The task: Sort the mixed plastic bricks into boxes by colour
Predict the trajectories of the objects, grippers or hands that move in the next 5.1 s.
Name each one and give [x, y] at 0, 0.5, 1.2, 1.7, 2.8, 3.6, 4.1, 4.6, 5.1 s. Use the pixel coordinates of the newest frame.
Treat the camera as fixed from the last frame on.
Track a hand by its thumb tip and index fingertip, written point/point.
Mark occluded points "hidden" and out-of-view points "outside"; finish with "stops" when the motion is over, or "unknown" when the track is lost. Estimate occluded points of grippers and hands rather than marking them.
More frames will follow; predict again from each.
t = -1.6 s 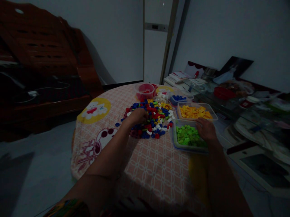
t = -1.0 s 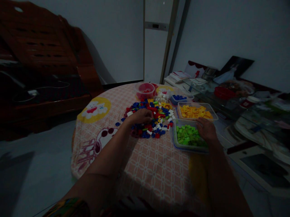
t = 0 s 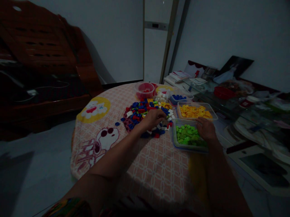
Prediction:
left hand: [162, 119]/[166, 118] [146, 122]/[147, 122] [152, 118]/[155, 117] [179, 132]/[186, 128] [145, 128]/[149, 123] [146, 126]/[148, 121] [147, 118]/[151, 117] [177, 129]/[183, 124] [150, 119]/[151, 120]

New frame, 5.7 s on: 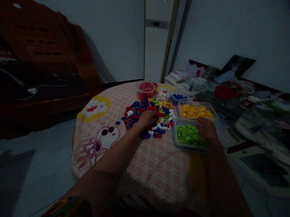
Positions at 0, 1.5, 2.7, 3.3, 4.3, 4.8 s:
left hand: [155, 119]/[156, 118] [152, 118]/[154, 118] [164, 119]/[165, 118] [175, 125]/[181, 122] [148, 116]/[151, 114] [147, 117]/[150, 117]

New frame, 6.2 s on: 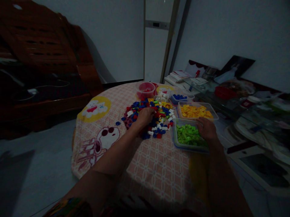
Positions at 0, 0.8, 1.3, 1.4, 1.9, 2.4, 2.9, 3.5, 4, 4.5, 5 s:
left hand: [152, 115]/[155, 115] [152, 117]/[153, 117] [170, 123]/[170, 123] [174, 126]/[174, 126] [172, 123]/[175, 123] [160, 120]/[163, 119] [160, 119]/[161, 118] [160, 120]/[163, 120] [160, 123]/[162, 123] [160, 121]/[164, 120] [177, 128]/[181, 126]

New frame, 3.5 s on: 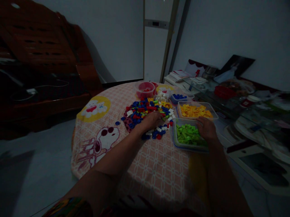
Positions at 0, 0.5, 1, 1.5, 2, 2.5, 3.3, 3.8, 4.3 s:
left hand: [160, 120]/[163, 120] [160, 122]/[161, 123] [160, 120]/[163, 119] [177, 127]/[180, 126] [153, 117]/[155, 117] [155, 117]/[157, 116] [163, 121]/[168, 120] [155, 117]/[159, 116] [162, 122]/[163, 123]

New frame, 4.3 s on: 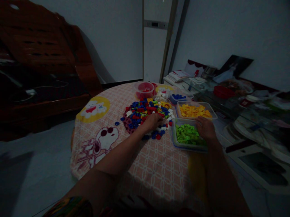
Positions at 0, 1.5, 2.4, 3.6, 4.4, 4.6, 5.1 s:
small yellow brick: hidden hidden hidden hidden [179, 111] [182, 107] hidden
left hand: [161, 123]/[162, 123] [171, 120]/[173, 122] [176, 114]/[180, 114] [175, 119]/[177, 120] [178, 112]/[179, 111] [180, 109]/[183, 104] [160, 119]/[163, 117]

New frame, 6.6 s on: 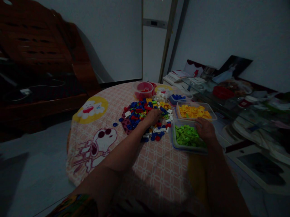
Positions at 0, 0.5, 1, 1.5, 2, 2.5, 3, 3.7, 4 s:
left hand: [159, 116]/[162, 115] [163, 117]/[166, 117] [171, 119]/[173, 117] [179, 121]/[185, 118] [186, 116]/[189, 116] [188, 113]/[189, 113] [175, 120]/[180, 119] [147, 112]/[151, 109] [152, 115]/[156, 110]

